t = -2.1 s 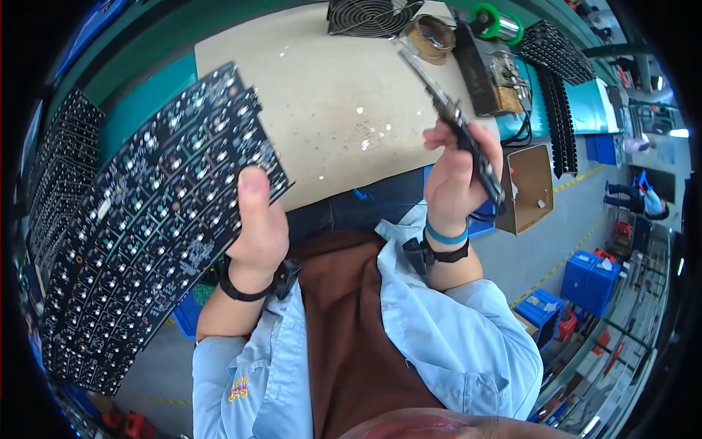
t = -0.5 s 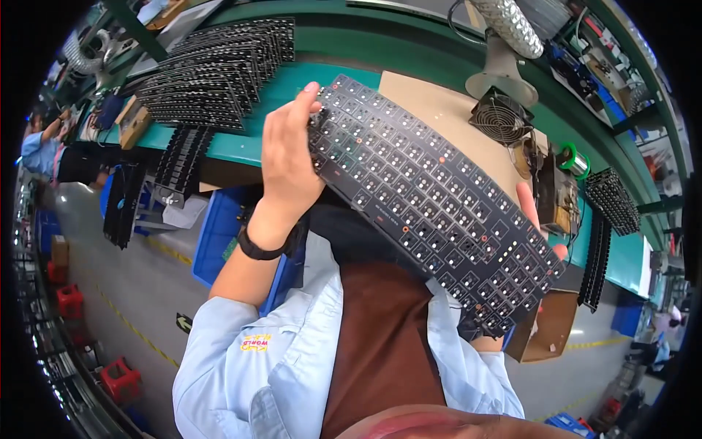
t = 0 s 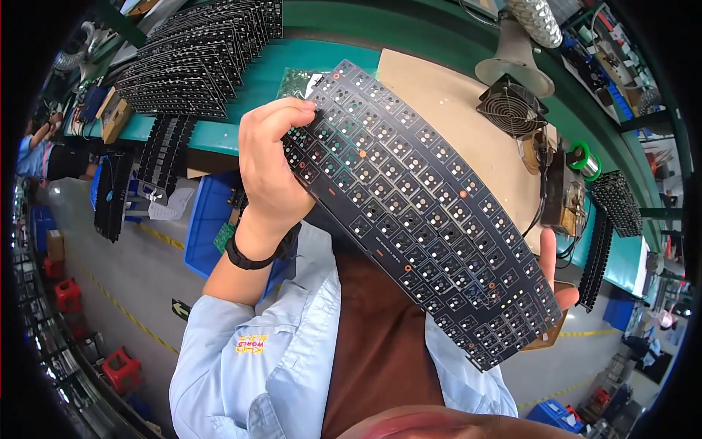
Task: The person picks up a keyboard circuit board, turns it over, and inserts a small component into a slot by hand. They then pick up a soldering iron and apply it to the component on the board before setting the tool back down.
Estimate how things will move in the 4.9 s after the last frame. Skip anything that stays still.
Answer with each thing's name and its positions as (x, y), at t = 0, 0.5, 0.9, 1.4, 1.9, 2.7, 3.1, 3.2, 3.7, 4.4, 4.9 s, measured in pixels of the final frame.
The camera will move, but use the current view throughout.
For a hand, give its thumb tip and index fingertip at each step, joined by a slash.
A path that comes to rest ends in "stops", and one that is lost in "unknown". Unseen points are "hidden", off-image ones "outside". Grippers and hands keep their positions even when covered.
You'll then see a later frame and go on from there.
black keyboard circuit board: (428, 209) (419, 153) (464, 85) (465, 132) (461, 139) (338, 172) (352, 202) (353, 205) (606, 223) (635, 264) (621, 219)
left hand: (342, 143)/(306, 111) (317, 48)/(305, 8) (412, 97)/(417, 39) (401, 150)/(417, 120) (407, 152)/(425, 127) (432, 172)/(458, 186) (453, 230)/(469, 244) (447, 215)/(474, 220) (380, 145)/(398, 135) (362, 165)/(371, 158) (374, 157)/(377, 155)
right hand: (572, 296)/(541, 229) (516, 267)/(515, 188) (495, 227)/(510, 181) (480, 215)/(475, 201) (479, 217)/(474, 203) (449, 226)/(458, 198) (444, 244)/(455, 232) (444, 242)/(454, 231) (590, 278)/(590, 271) (642, 301)/(645, 299) (637, 241)/(638, 237)

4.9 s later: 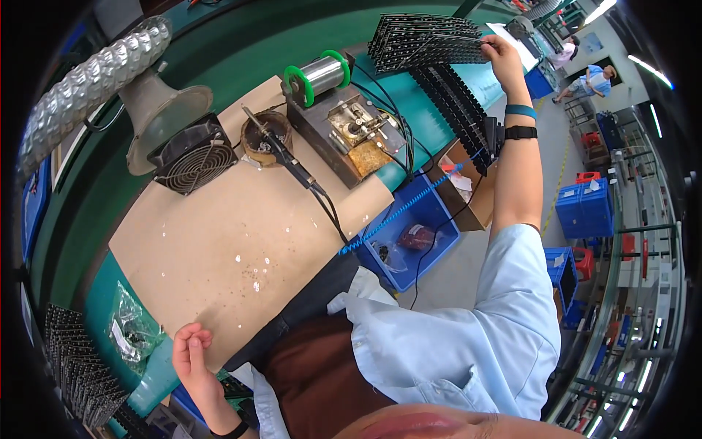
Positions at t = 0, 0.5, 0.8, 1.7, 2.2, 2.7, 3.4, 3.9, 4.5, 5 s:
black keyboard circuit board: (444, 48) (433, 53) (429, 54) (427, 45) (434, 49) (434, 49) hidden hidden hidden hidden
black keyboard circuit board: hidden hidden hidden hidden hidden hidden (109, 433) (109, 433) (108, 409) (104, 424)
left hand: (192, 337)/(194, 326) (202, 336)/(205, 323) (203, 335)/(204, 321) (209, 325)/(209, 311) (210, 339)/(210, 323) (209, 371)/(205, 355) (187, 402)/(173, 391) (162, 393)/(147, 384) (94, 411)/(104, 405) (92, 428)/(98, 417)
right hand: (483, 45)/(481, 41) (467, 47)/(465, 43) (466, 47)/(462, 43) (455, 45)/(453, 38) (470, 53)/(474, 34) (486, 189)/(494, 165) (172, 334)/(158, 334) (176, 323)/(173, 318) (234, 309)/(234, 310) (241, 307)/(239, 308)

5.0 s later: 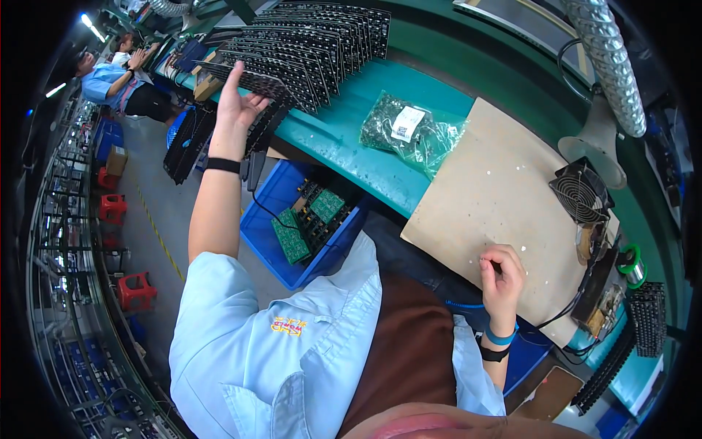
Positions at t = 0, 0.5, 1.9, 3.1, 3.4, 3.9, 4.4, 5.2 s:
black keyboard circuit board: (250, 80) (255, 135) (514, 290) (425, 207) (461, 149) (381, 113) (299, 191) (342, 261)
small switch component: hidden hidden hidden hidden hidden hidden (468, 224) (394, 312)
left hand: (238, 63)/(248, 73) (162, 129)/(221, 77) (359, 319)/(450, 238) (394, 225)/(443, 226) (385, 189)/(419, 174) (460, 268)/(474, 203) (362, 198)/(365, 192) (359, 231)/(355, 235)
right hand: (486, 260)/(488, 259) (492, 254)/(490, 252) (525, 279)/(528, 271) (567, 251)/(565, 237) (562, 237)/(561, 217) (541, 233)/(540, 209) (482, 232)/(479, 216) (417, 311)/(416, 307)

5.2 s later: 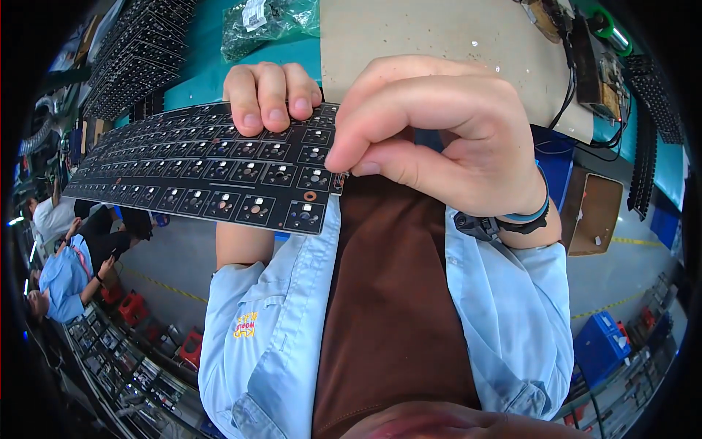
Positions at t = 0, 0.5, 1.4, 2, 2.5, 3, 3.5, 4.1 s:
black keyboard circuit board: (197, 162) (203, 153) (203, 147) (202, 128) (175, 86) (166, 72) (176, 164) (272, 247)
small switch component: (339, 181) (342, 159) (349, 169) (358, 131) (401, 14) outside (393, 24) (388, 71)
left hand: (241, 123)/(244, 131) (247, 115)/(248, 123) (251, 115)/(257, 119) (257, 110)/(260, 106) (295, 78)/(252, 27) (335, 112)/(269, 26) (330, 76)/(337, 28) (357, 125)/(347, 109)
right hand: (366, 158)/(350, 151) (371, 144)/(351, 133) (369, 159)/(362, 149) (378, 130)/(366, 112) (386, 34)/(386, 3) (391, 8)/outside (371, 45)/(374, 16) (381, 81)/(389, 51)

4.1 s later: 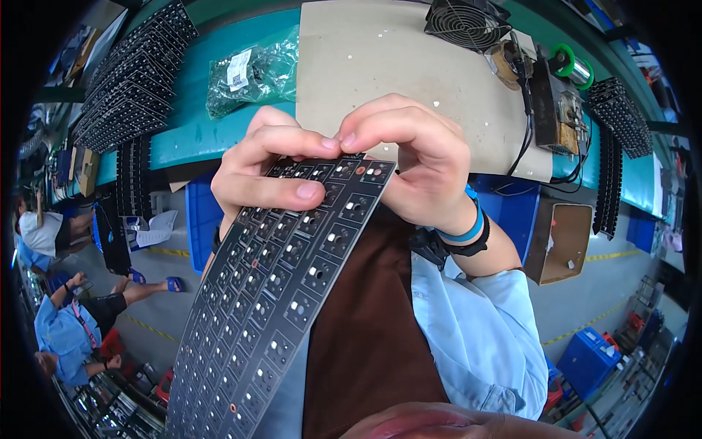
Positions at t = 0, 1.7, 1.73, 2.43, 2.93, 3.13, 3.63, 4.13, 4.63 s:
black keyboard circuit board: (258, 307) (213, 282) (212, 282) (210, 281) (212, 282) (195, 277) (231, 296) (217, 292) (240, 301)
small switch component: (351, 156) (339, 159) (338, 158) (330, 163) (322, 168) (319, 163) hidden hidden hidden
left hand: (325, 204)/(317, 195) (304, 198)/(306, 176) (303, 200)/(305, 180) (294, 216)/(293, 196) (295, 220)/(285, 203) (293, 215)/(285, 192) (306, 219)/(290, 208) (304, 226)/(287, 212) (307, 222)/(299, 220)
right hand: (346, 162)/(352, 139) (341, 158)/(346, 140) (340, 160)/(346, 141) (336, 166)/(340, 146) (325, 164)/(330, 151) (323, 161)/(329, 149) (324, 163)/(326, 156) (341, 157)/(335, 154) (354, 162)/(343, 164)

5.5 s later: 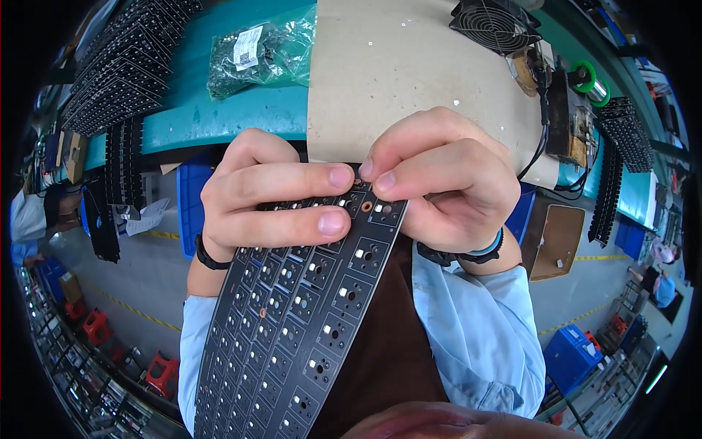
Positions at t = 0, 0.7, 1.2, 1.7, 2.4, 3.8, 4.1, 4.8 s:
black keyboard circuit board: (280, 329) (283, 330) (280, 321) (139, 184) outside (167, 25) outside (179, 31)
soldering iron: (541, 75) (541, 75) (541, 75) (541, 75) (541, 75) (579, 115) (586, 142) (545, 161)
small switch component: hidden hidden hidden hidden (346, 86) (454, 29) (466, 23) outside
left hand: (339, 220)/(346, 224) (337, 219)/(349, 226) (339, 214)/(354, 217) (316, 179)/(299, 126) (273, 149)/(330, 33) (394, 72)/(381, 26) (416, 61)/(405, 15) (409, 39)/(399, 7)

